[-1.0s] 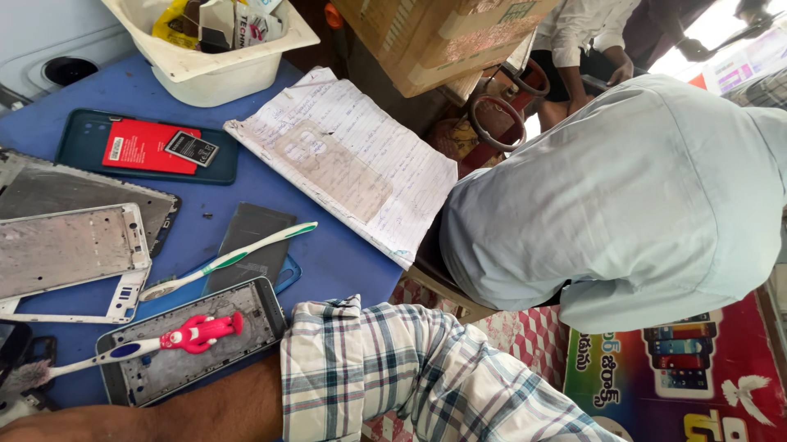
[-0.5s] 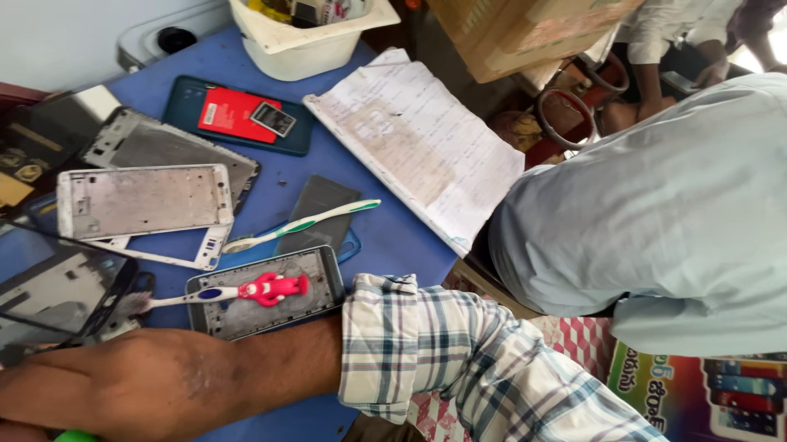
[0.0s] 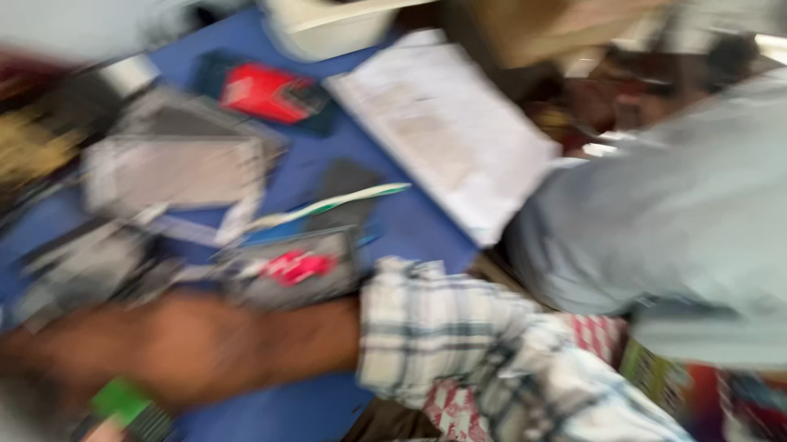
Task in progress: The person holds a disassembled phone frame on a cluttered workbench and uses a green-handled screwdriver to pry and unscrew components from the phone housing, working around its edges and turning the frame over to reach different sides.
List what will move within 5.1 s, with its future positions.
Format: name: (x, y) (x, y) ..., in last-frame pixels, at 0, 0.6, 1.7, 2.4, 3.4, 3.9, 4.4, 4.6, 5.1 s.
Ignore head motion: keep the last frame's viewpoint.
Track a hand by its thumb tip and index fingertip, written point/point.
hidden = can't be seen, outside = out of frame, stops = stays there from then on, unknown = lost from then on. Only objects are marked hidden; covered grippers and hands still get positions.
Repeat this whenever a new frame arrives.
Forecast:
green-handled screwdriver: (118, 400) (146, 376) (136, 375) (131, 409) (130, 413) (116, 424) (100, 433) (99, 434) outside
left hand: (135, 357)/(51, 342) outside outside outside outside outside outside outside outside
right hand: (83, 386)/(13, 340) (66, 365)/(62, 332) (69, 366)/(47, 338) (71, 399)/(2, 322) (63, 399)/outside (50, 400)/outside (29, 413)/outside (26, 414)/outside (15, 437)/outside

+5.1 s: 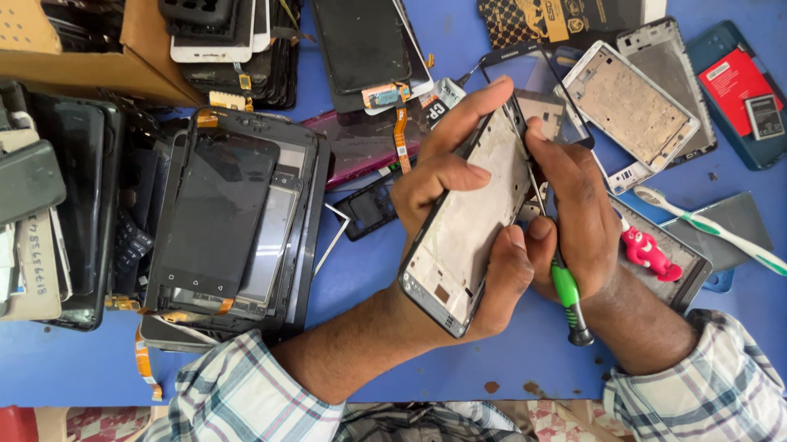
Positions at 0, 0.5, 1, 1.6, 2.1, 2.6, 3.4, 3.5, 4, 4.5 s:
silver phone frame with dark rim: (470, 215) (465, 219) (483, 237) (473, 219) (482, 225) (510, 242) (514, 252) (490, 232) (454, 198) (438, 191)
green-handled screwdriver: (557, 264) (553, 267) (573, 260) (587, 223) (583, 233) (574, 233) (634, 182) (624, 191) (605, 193) (578, 193)
left hand: (513, 225)/(471, 182) (517, 231)/(469, 185) (524, 248)/(488, 199) (514, 226)/(480, 180) (528, 230)/(495, 188) (539, 254)/(535, 236) (554, 257)/(541, 224) (538, 243)/(510, 191) (507, 208)/(458, 151) (477, 210)/(443, 145)
right hand: (533, 215)/(544, 138) (527, 209)/(537, 134) (561, 188)/(558, 140) (554, 151)/(560, 143) (534, 170)/(550, 157) (530, 179)/(554, 167) (608, 126)/(620, 125) (594, 126)/(602, 133) (581, 129)/(577, 125) (540, 144)/(554, 132)

